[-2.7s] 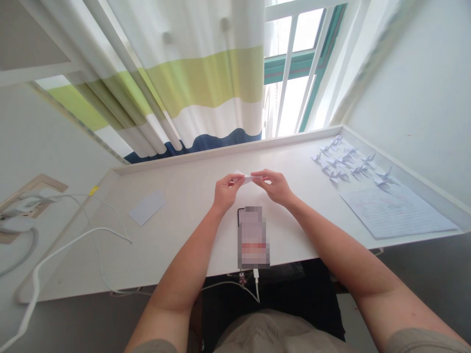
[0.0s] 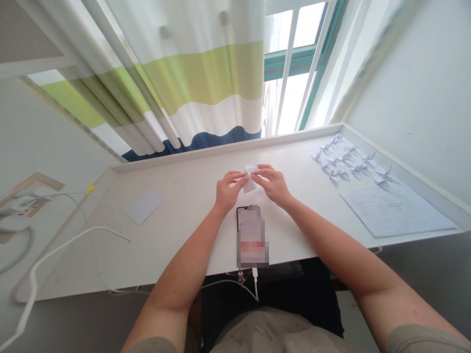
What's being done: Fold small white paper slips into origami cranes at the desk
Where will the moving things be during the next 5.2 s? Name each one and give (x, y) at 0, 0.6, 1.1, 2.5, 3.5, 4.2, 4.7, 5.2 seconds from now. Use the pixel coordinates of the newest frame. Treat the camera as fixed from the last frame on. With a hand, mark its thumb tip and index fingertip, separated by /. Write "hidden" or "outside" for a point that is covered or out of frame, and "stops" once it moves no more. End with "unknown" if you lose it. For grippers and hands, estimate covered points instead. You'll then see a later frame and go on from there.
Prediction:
small folded white paper: (249, 178) (249, 182) (249, 184) (251, 187) (252, 185) (255, 189) (249, 178) (249, 178)
left hand: (249, 178)/(247, 176) (250, 181)/(250, 181) (250, 184)/(250, 184) (251, 181)/(250, 184) (256, 186)/(253, 187) (254, 189)/(253, 193) (250, 177)/(251, 185) (252, 180)/(249, 189)
right hand: (250, 176)/(250, 176) (251, 180)/(249, 183) (251, 182)/(248, 186) (250, 179)/(251, 180) (253, 173)/(253, 182) (249, 181)/(253, 185) (250, 176)/(258, 187) (252, 177)/(260, 190)

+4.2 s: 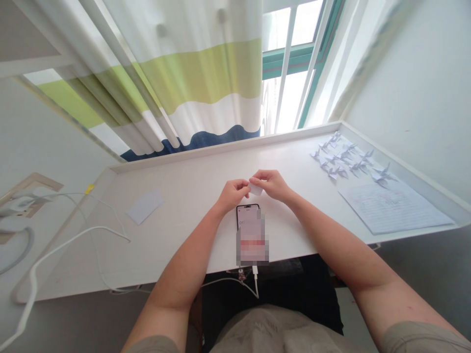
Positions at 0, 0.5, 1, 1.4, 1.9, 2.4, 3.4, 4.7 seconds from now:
small folded white paper: (255, 187) (249, 177) (248, 177) (249, 180) (247, 180) (247, 181) (247, 176) (246, 191)
left hand: (253, 187)/(252, 191) (249, 176)/(250, 184) (252, 178)/(248, 188) (254, 183)/(253, 188) (251, 179)/(249, 183) (252, 179)/(250, 183) (254, 181)/(251, 185) (245, 191)/(238, 197)
right hand: (249, 179)/(252, 183) (250, 174)/(257, 186) (251, 176)/(259, 188) (252, 175)/(259, 187) (252, 173)/(254, 184) (250, 175)/(253, 184) (252, 173)/(257, 181) (249, 193)/(244, 193)

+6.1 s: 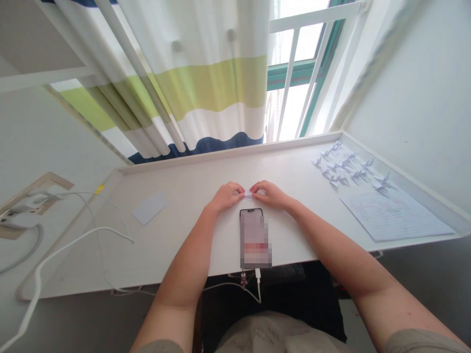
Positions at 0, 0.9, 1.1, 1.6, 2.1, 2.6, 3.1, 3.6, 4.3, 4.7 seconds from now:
small folded white paper: (247, 194) (247, 194) (249, 193) (249, 193) (249, 194) (247, 182) (247, 183) (250, 192) stops
left hand: (244, 195)/(243, 199) (245, 197)/(243, 200) (246, 197)/(243, 199) (243, 195)/(244, 196) (245, 194)/(242, 193) (249, 187)/(245, 191) (251, 188)/(247, 195) (256, 196)/(251, 201) (251, 190)/(250, 191) (244, 185)/(246, 186)
right hand: (253, 195)/(252, 198) (253, 202)/(249, 197) (255, 199)/(250, 196) (255, 195)/(252, 197) (255, 192)/(251, 188) (251, 183)/(253, 188) (248, 188)/(252, 188) (247, 189)/(249, 189) stops

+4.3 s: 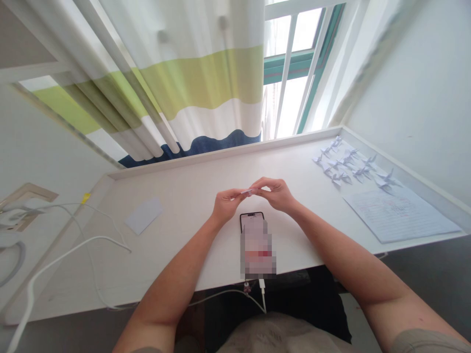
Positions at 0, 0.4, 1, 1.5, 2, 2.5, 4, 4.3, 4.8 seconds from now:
left hand: (251, 193)/(250, 194) (243, 189)/(245, 189) (237, 183)/(245, 195) (249, 190)/(246, 203) (249, 190)/(246, 206) (245, 184)/(239, 201) (243, 196)/(246, 193) stops

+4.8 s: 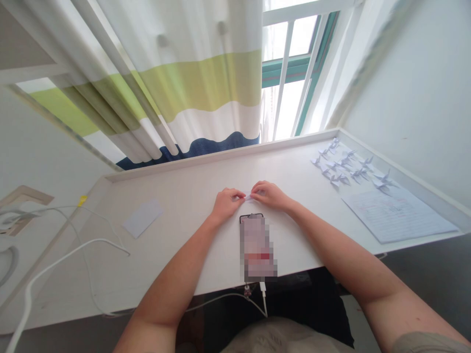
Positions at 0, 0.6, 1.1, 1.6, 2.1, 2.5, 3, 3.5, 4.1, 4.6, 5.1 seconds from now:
left hand: (244, 199)/(246, 198) (242, 199)/(245, 198) (243, 198)/(248, 196) (243, 198)/(246, 197) (237, 195)/(242, 191) (241, 199)/(243, 194) (243, 201)/(246, 198) (244, 201)/(246, 198) (244, 205)/(244, 208) stops

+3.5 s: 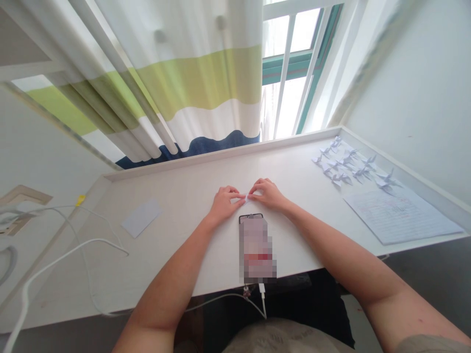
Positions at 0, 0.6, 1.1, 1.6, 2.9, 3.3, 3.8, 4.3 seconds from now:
small folded white paper: (247, 197) (246, 195) (246, 196) (247, 195) (247, 197) (242, 187) stops
left hand: (244, 201)/(245, 198) (244, 204)/(244, 207) (240, 200)/(242, 201) (242, 200)/(242, 205) (243, 200)/(241, 195) (250, 192)/(249, 190) (254, 195)/(251, 192) (254, 197)/(251, 193)

